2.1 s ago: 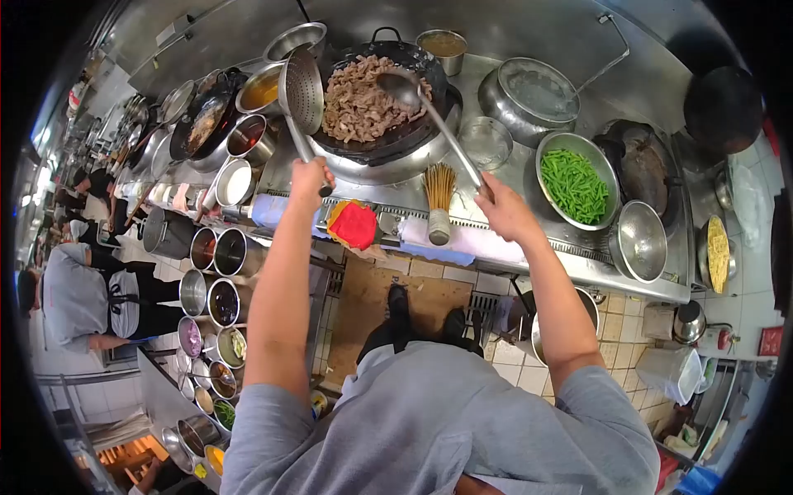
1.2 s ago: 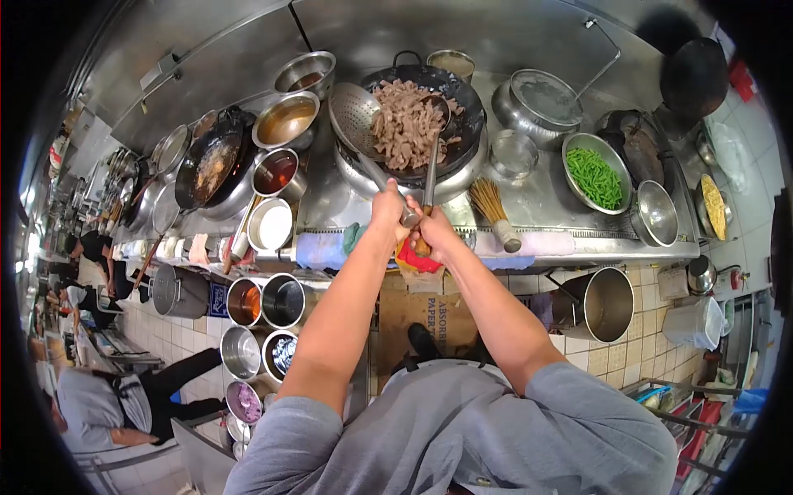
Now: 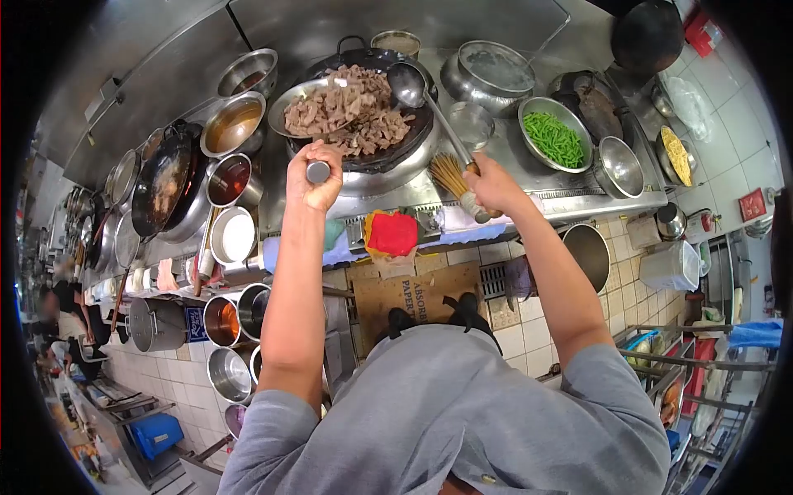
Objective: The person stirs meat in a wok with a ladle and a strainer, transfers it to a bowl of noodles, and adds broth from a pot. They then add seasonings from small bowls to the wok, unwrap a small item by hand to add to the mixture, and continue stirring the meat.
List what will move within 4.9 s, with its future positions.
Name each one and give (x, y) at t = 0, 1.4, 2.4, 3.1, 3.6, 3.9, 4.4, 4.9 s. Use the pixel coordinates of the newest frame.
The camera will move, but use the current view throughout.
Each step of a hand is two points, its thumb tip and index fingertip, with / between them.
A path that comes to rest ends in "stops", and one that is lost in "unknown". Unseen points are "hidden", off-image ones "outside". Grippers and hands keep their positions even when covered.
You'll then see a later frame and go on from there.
perforated metal strainer: (310, 111) (290, 104) (370, 93) (322, 73) (309, 82) (307, 83) (314, 78) (300, 93)
long steel ladle with wooden grip: (408, 84) (403, 89) (378, 35) (377, 53) (365, 71) (362, 89) (359, 101) (378, 100)
pile of sliced meat: (353, 111) (340, 113) (381, 100) (351, 93) (342, 97) (341, 98) (345, 94) (343, 101)
left hand: (316, 141)/(311, 151) (307, 153)/(304, 158) (366, 140)/(377, 137) (312, 130)/(325, 126) (303, 143)/(315, 138) (303, 142)/(313, 139) (303, 130)/(313, 128) (300, 147)/(305, 147)
right hand: (464, 175)/(469, 174) (466, 149)/(467, 153) (461, 165)/(456, 146) (431, 144)/(430, 134) (424, 161)/(422, 153) (417, 185)/(414, 176) (429, 189)/(421, 178) (471, 153)/(462, 155)

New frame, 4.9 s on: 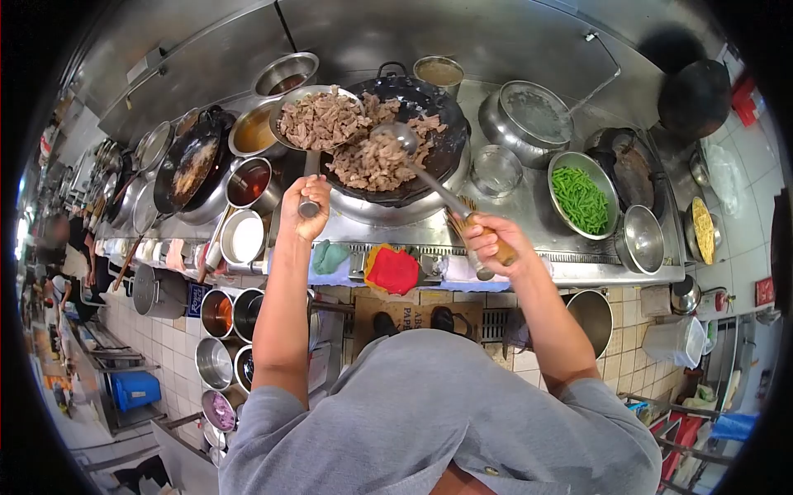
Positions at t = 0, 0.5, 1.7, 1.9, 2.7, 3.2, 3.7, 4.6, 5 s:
perforated metal strainer: (318, 120) (351, 119) (336, 107) (334, 113) (377, 121) (408, 122) (480, 127) (664, 232) (666, 235)
long steel ladle with wooden grip: (393, 144) (377, 74) (400, 142) (410, 138) (413, 77) (411, 69) (601, 164) (685, 253) (689, 245)
pile of sliced meat: (357, 139) (370, 132) (363, 130) (359, 134) (385, 135) (422, 130) (482, 127) (665, 237) (665, 240)
left hand: (310, 176)/(315, 177) (346, 182)/(354, 182) (314, 182)/(331, 177) (315, 186)/(332, 180) (363, 191)/(372, 190) (386, 183)/(403, 178) (429, 220)/(452, 214) (624, 257)/(625, 258) (632, 265)/(629, 263)
right hand: (479, 215)/(469, 216) (483, 187)/(472, 169) (453, 253)/(455, 237) (453, 244)/(451, 230) (477, 214)/(478, 186) (479, 227)/(481, 193) (590, 306)/(591, 286) (650, 318)/(649, 311) (650, 314)/(658, 310)

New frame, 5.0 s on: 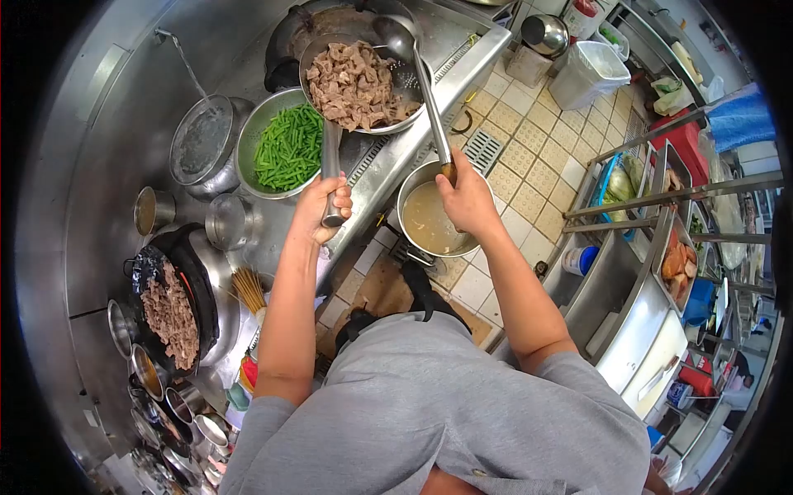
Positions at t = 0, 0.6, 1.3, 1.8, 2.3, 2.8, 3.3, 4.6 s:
perforated metal strainer: (346, 82) (360, 76) (374, 50) outside outside outside outside outside
long steel ladle with wooden grip: (395, 37) (425, 4) (501, 14) outside outside outside outside outside
steel mixing bowl: (399, 97) (399, 97) (426, 75) (485, 4) outside outside outside outside
pile of sliced meat: (354, 85) (367, 81) (383, 56) outside outside outside outside outside
left hand: (341, 177)/(340, 176) (358, 167)/(358, 167) (377, 155)/(378, 149) (502, 38)/(507, 36) outside outside outside outside
right hand: (442, 178)/(457, 149) (436, 146)/(445, 152) (434, 87)/(442, 92) (501, 11)/(506, 20) outside outside outside outside

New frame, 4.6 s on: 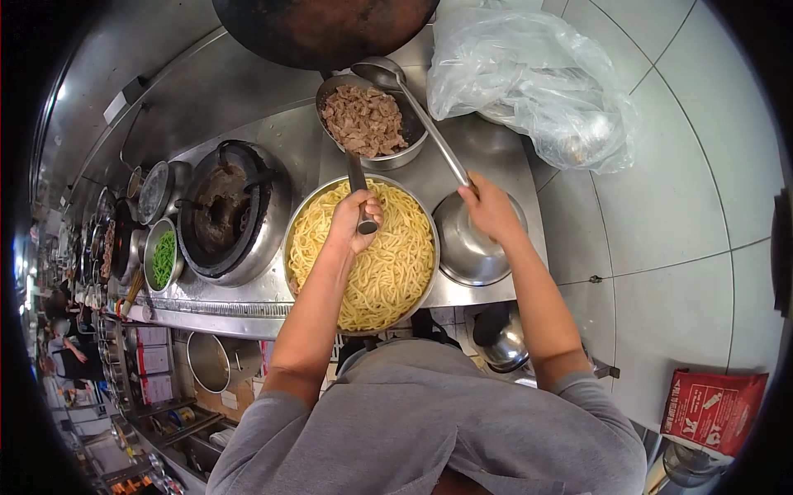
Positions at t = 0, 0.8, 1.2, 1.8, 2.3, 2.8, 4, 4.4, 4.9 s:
perforated metal strainer: (356, 115) (358, 114) (352, 112) (361, 101) (314, 91) (187, 218) (113, 412) (94, 371) (109, 282)
long steel ladle with wooden grip: (378, 73) (389, 89) (367, 122) (378, 86) (385, 86) (301, 101) (85, 324) (72, 320) (84, 286)
pile of sliced meat: (363, 120) (377, 128) (387, 130) (110, 252) stops
left hand: (371, 191)/(368, 194) (382, 191)/(380, 194) (379, 192)/(375, 193) (375, 196)/(370, 196) (336, 194)/(325, 188) (226, 311)/(231, 302) (152, 446)/(150, 442) (122, 415)/(122, 408) (116, 308)/(116, 310)
right hand: (464, 187)/(468, 177) (495, 209)/(499, 190) (502, 205)/(491, 178) (498, 189)/(493, 161) (511, 189)/(507, 163) (424, 247)/(404, 228) (115, 354)/(115, 350) (108, 362)/(106, 355) (116, 358)/(119, 343)

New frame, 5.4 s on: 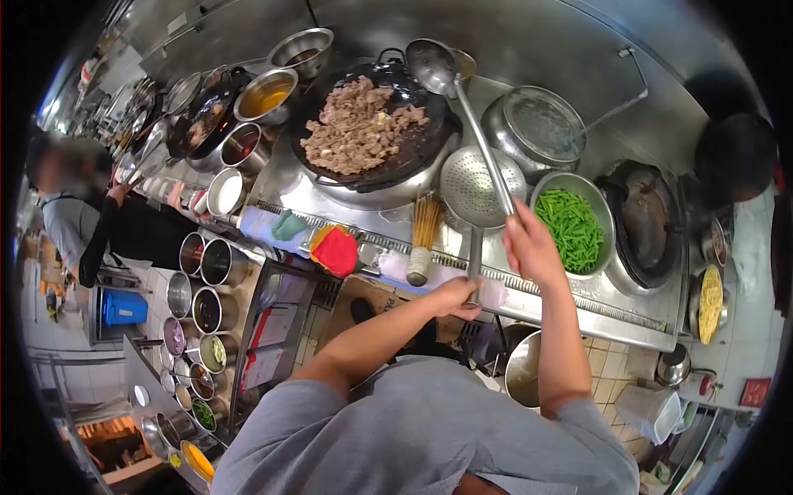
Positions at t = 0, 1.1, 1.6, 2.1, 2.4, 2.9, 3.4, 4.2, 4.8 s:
long steel ladle with wooden grip: (432, 67) (333, 136) (305, 106) (345, 106) (342, 77) (336, 83) (357, 77) (156, 251) (161, 265)
black wok with loop handles: (369, 123) (346, 125) (343, 125) (338, 124) (334, 123) (324, 125) (320, 126) (249, 161) (249, 161)
pile of sliced meat: (359, 125) (323, 132) (351, 122) (369, 123) (380, 124) (367, 134) stops
left hand: (481, 284)/(483, 292) (335, 190)/(336, 185) (336, 186)/(334, 184) (335, 186)/(334, 184) (333, 184)/(334, 183) (333, 183)/(333, 183) (337, 183)/(337, 182) (295, 374)/(297, 375) (287, 345)/(290, 345)
right hand: (509, 222)/(506, 201) (425, 288)/(429, 245) (368, 233)/(371, 199) (445, 202)/(442, 174) (368, 166)/(379, 157) (410, 232)/(412, 198) (372, 249)/(395, 227) (221, 277)/(221, 260) (206, 277)/(211, 270)

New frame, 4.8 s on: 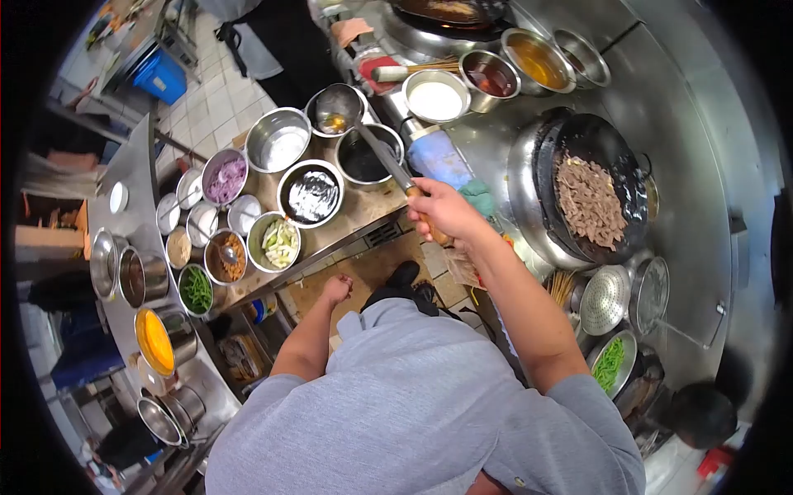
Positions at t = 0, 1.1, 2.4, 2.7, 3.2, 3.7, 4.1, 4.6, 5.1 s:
long steel ladle with wooden grip: (336, 110) (658, 259) (661, 231) (640, 219) (616, 177) (615, 199) (629, 205) (636, 212) (618, 203)
black wok with loop handles: (597, 189) (626, 220) (616, 196) (618, 197) (617, 206) (615, 201) (609, 195) (610, 197) (592, 210)
small green cloth: (477, 197) (477, 197) (477, 197) (477, 197) (484, 201) (560, 225) (554, 213) (554, 215) (515, 247)
pile of sliced meat: (590, 202) (592, 205) (598, 194) (591, 185) (581, 192) (582, 194) (589, 191) (603, 195) (606, 185)
left hand: (350, 280)/(352, 282) (579, 235)/(575, 229) (576, 241)/(568, 235) (575, 238)/(576, 231) (474, 211)/(486, 182) (577, 206)/(568, 229) (566, 216)/(562, 217) (563, 220)/(560, 221) (527, 257)/(523, 255)
right hand: (409, 200)/(405, 187) (576, 347)/(592, 337) (592, 326)/(614, 318) (578, 315)/(585, 313) (576, 297)/(594, 269) (578, 309)/(592, 295) (587, 301)/(601, 289) (568, 366)/(593, 346) (571, 342)/(590, 320)

